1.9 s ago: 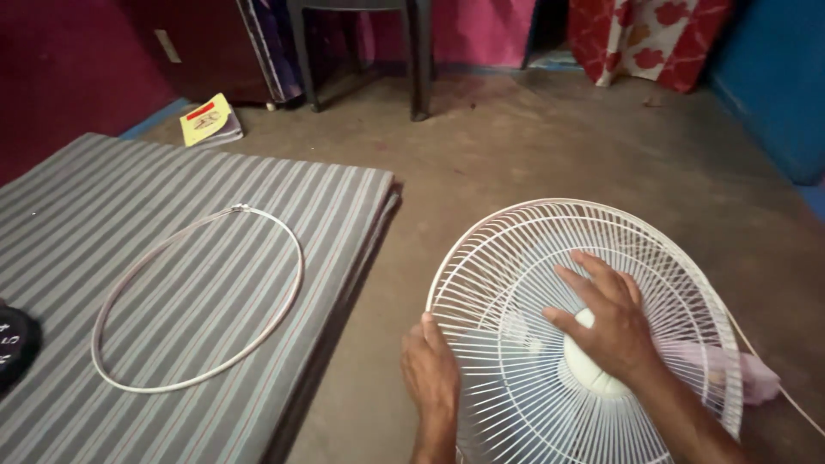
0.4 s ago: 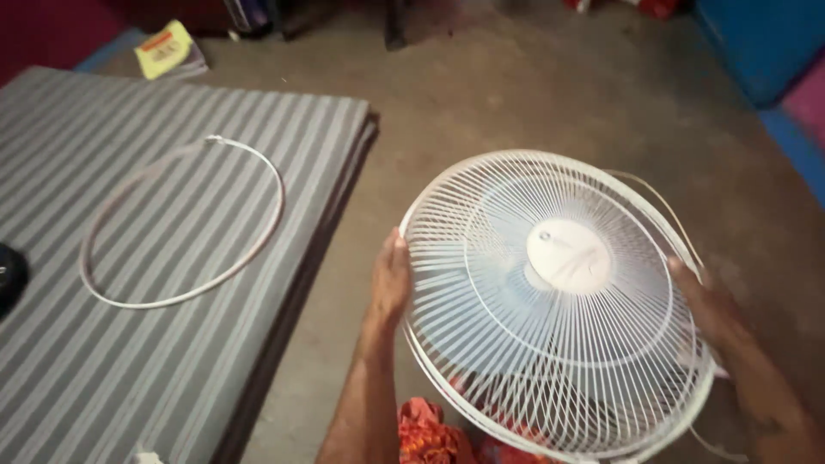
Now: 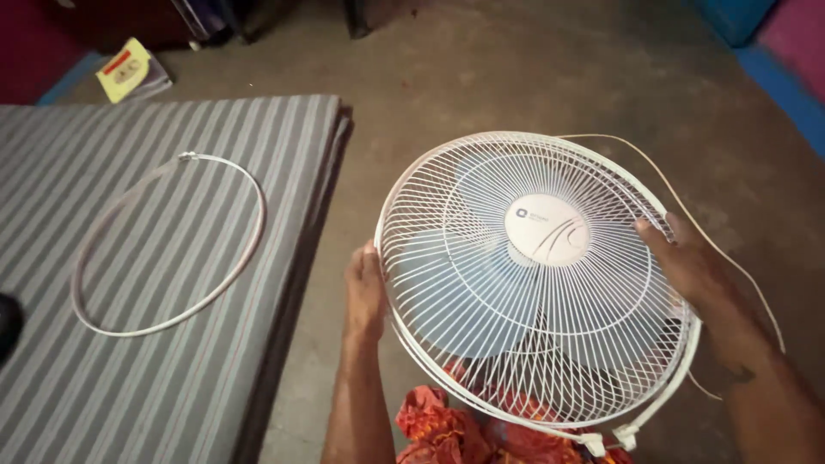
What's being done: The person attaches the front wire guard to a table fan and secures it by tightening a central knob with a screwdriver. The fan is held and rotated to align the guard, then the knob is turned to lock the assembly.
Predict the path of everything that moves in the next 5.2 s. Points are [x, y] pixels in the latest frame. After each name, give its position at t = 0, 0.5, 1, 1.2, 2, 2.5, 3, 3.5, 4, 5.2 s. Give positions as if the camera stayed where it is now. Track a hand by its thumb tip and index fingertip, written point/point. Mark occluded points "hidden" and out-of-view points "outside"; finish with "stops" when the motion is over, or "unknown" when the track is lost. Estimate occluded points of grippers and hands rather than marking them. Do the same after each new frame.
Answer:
white fan with wire guard and blue blades: [539, 271] [534, 269] [536, 276] [533, 272] [530, 288] [522, 285] [525, 278] [537, 274] [536, 276] [523, 266]
white plastic guard rim ring: [538, 289] [534, 285] [533, 289] [530, 281] [521, 272] [521, 301] [516, 278] [529, 276] [531, 281] [513, 273]
left hand: [369, 243]/[391, 248] [373, 264]/[376, 242] [377, 273]/[373, 255] [382, 272]/[371, 271] [390, 330]/[387, 319] [385, 332]/[373, 320] [380, 294]/[392, 301] [383, 297]/[395, 302] [384, 303]/[387, 310] [380, 308]/[378, 297]
right hand: [642, 226]/[665, 217] [625, 228]/[658, 220] [545, 269]/[548, 251] [540, 279]/[556, 262] [495, 342]/[533, 308] [665, 297]/[704, 295] [645, 286]/[657, 265] [658, 250]/[663, 267] [650, 251]/[665, 266] [686, 259]/[671, 251]

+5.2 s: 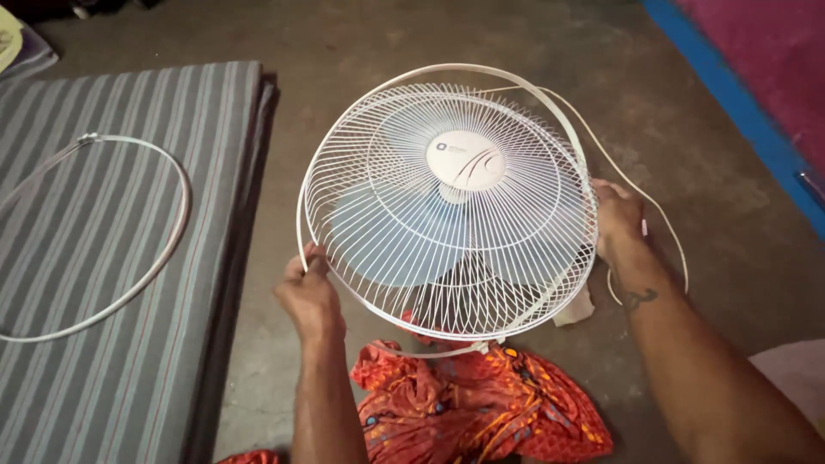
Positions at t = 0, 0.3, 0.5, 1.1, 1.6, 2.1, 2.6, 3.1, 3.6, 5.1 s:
white fan with wire guard and blue blades: [456, 204] [459, 195] [460, 193] [463, 204] [466, 216] [466, 219] [466, 217] [468, 218] [461, 219] [472, 213]
white plastic guard rim ring: [446, 209] [449, 199] [450, 199] [454, 214] [458, 231] [467, 210] [455, 234] [458, 226] [456, 220] [468, 227]
left hand: [320, 254]/[318, 245] [323, 247]/[323, 238] [327, 246]/[324, 237] [323, 247]/[318, 249] [312, 224]/[302, 241] [306, 144]/[329, 176] [320, 156]/[327, 180] [316, 154]/[332, 167] [311, 153]/[323, 165] [310, 174]/[313, 173]
right hand: [598, 186]/[586, 181] [609, 194]/[594, 184] [614, 195]/[599, 183] [608, 201]/[593, 185] [597, 216]/[592, 200] [597, 218]/[592, 200] [597, 221]/[589, 201] [605, 210]/[594, 197] [590, 195]/[574, 203] [602, 182]/[590, 176]

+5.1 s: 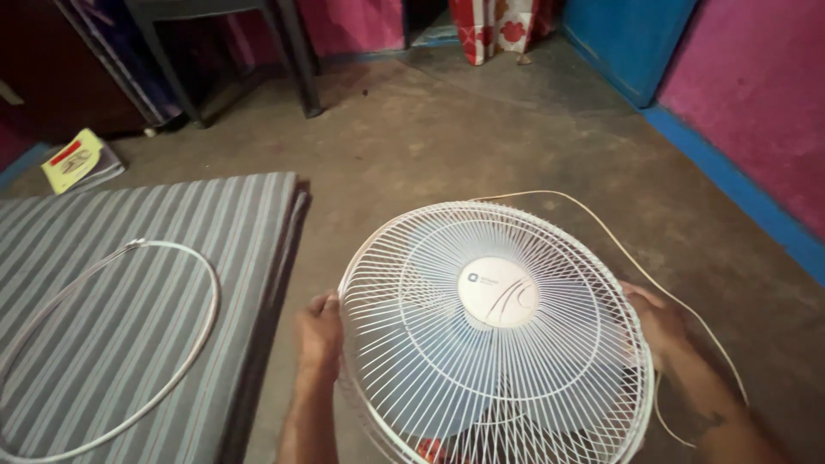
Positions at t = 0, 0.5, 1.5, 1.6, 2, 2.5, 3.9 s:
left hand: [335, 298]/[338, 295] [336, 302]/[335, 302] [337, 330]/[341, 329] [340, 340]/[346, 347] [354, 380]/[361, 388] [367, 414]/[369, 398] [392, 440]/[404, 433]
right hand: [630, 295]/[617, 288] [630, 294]/[615, 290] [631, 292]/[618, 290] [630, 292]/[618, 290] [635, 293]/[625, 294] [643, 314]/[624, 302] [656, 358]/[635, 341]

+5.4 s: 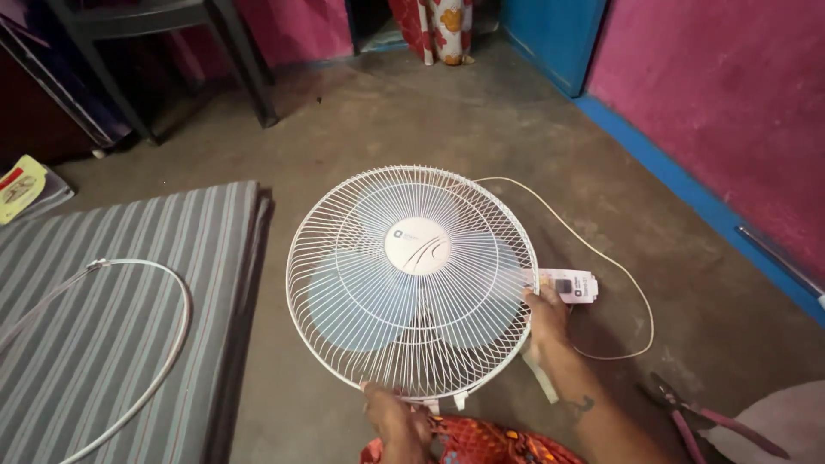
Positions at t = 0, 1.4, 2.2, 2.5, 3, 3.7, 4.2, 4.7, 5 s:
small screwdriver: hidden hidden hidden hidden hidden [530, 374] [508, 375] stops
left hand: [364, 387]/[393, 385] [384, 391]/[385, 391] [390, 380]/[386, 382] [385, 381]/[384, 383] [384, 374]/[382, 376] [384, 365]/[387, 367] stops
right hand: [526, 289]/[532, 278] [527, 298]/[526, 291] [525, 303]/[525, 296] [538, 323]/[530, 318] [476, 396]/[476, 391] [554, 368]/[554, 371] [531, 369]/[524, 368] [521, 367]/[515, 370] [520, 378]/[512, 371]

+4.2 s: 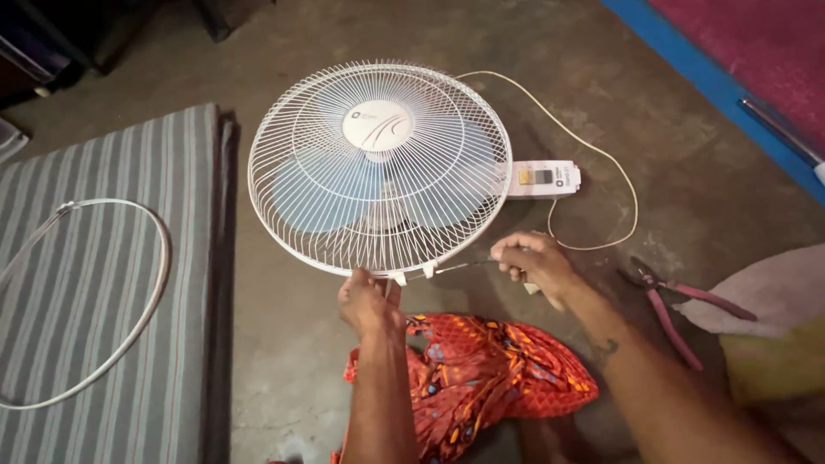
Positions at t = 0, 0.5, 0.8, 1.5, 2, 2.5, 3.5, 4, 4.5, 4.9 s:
white fan with wire guard and blue blades: [382, 165] [383, 164] [377, 165] [366, 173] [361, 174] [353, 175] [350, 167] [339, 169] [323, 153] [313, 146]
white plastic guard rim ring: [380, 170] [382, 169] [378, 172] [367, 178] [361, 179] [354, 180] [351, 173] [337, 172] [322, 156] [313, 146]
small screwdriver: [480, 263] [478, 261] [480, 259] [521, 260] hidden hidden hidden hidden hidden hidden
left hand: [364, 272]/[365, 274] [364, 270]/[363, 271] [362, 270]/[361, 271] [363, 270]/[362, 271] [365, 269]/[360, 268] [363, 270]/[358, 268] [366, 255]/[358, 257] [357, 248]/[347, 249] [354, 220]/[348, 226] [345, 189]/[340, 194]
right hand: [501, 254]/[496, 255] [491, 253]/[487, 258] [491, 264]/[484, 260] [511, 237]/[505, 253] [416, 281]/[430, 271] [409, 281]/[427, 262] [406, 273]/[425, 249] [402, 262]/[413, 235] [418, 226]/[417, 211] [411, 186]/[405, 180]

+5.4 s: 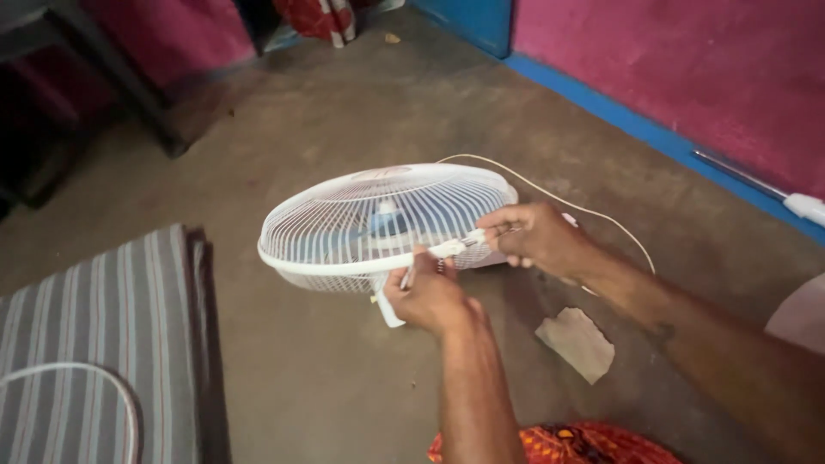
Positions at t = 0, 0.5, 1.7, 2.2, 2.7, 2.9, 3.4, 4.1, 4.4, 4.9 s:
white fan with wire guard and blue blades: [389, 224] [427, 233] [441, 308] [437, 301] [431, 300] [435, 306] [438, 303] [433, 306] [436, 305] [440, 305]
white plastic guard rim ring: [388, 219] [423, 227] [442, 314] [437, 308] [433, 307] [436, 312] [438, 309] [432, 312] [436, 313] [441, 312]
small screwdriver: [511, 229] [530, 320] outside outside outside outside outside [607, 448] outside outside
left hand: [418, 251]/[405, 260] [431, 258]/[420, 266] [480, 418]/[480, 428] [489, 426]/[500, 422] [503, 428]/[509, 428] [511, 433]/[504, 436] [517, 436]/[490, 444] [509, 438]/[487, 444] [509, 437]/[490, 444] [494, 430]/[492, 435]
right hand: [497, 244]/[480, 227] [502, 255]/[495, 248] [545, 407]/[539, 404] [545, 413]/[536, 411] [543, 420]/[539, 419] [546, 429]/[541, 428] [547, 432]/[538, 429] [593, 388]/[582, 372] [549, 409]/[541, 407] [538, 411]/[539, 416]

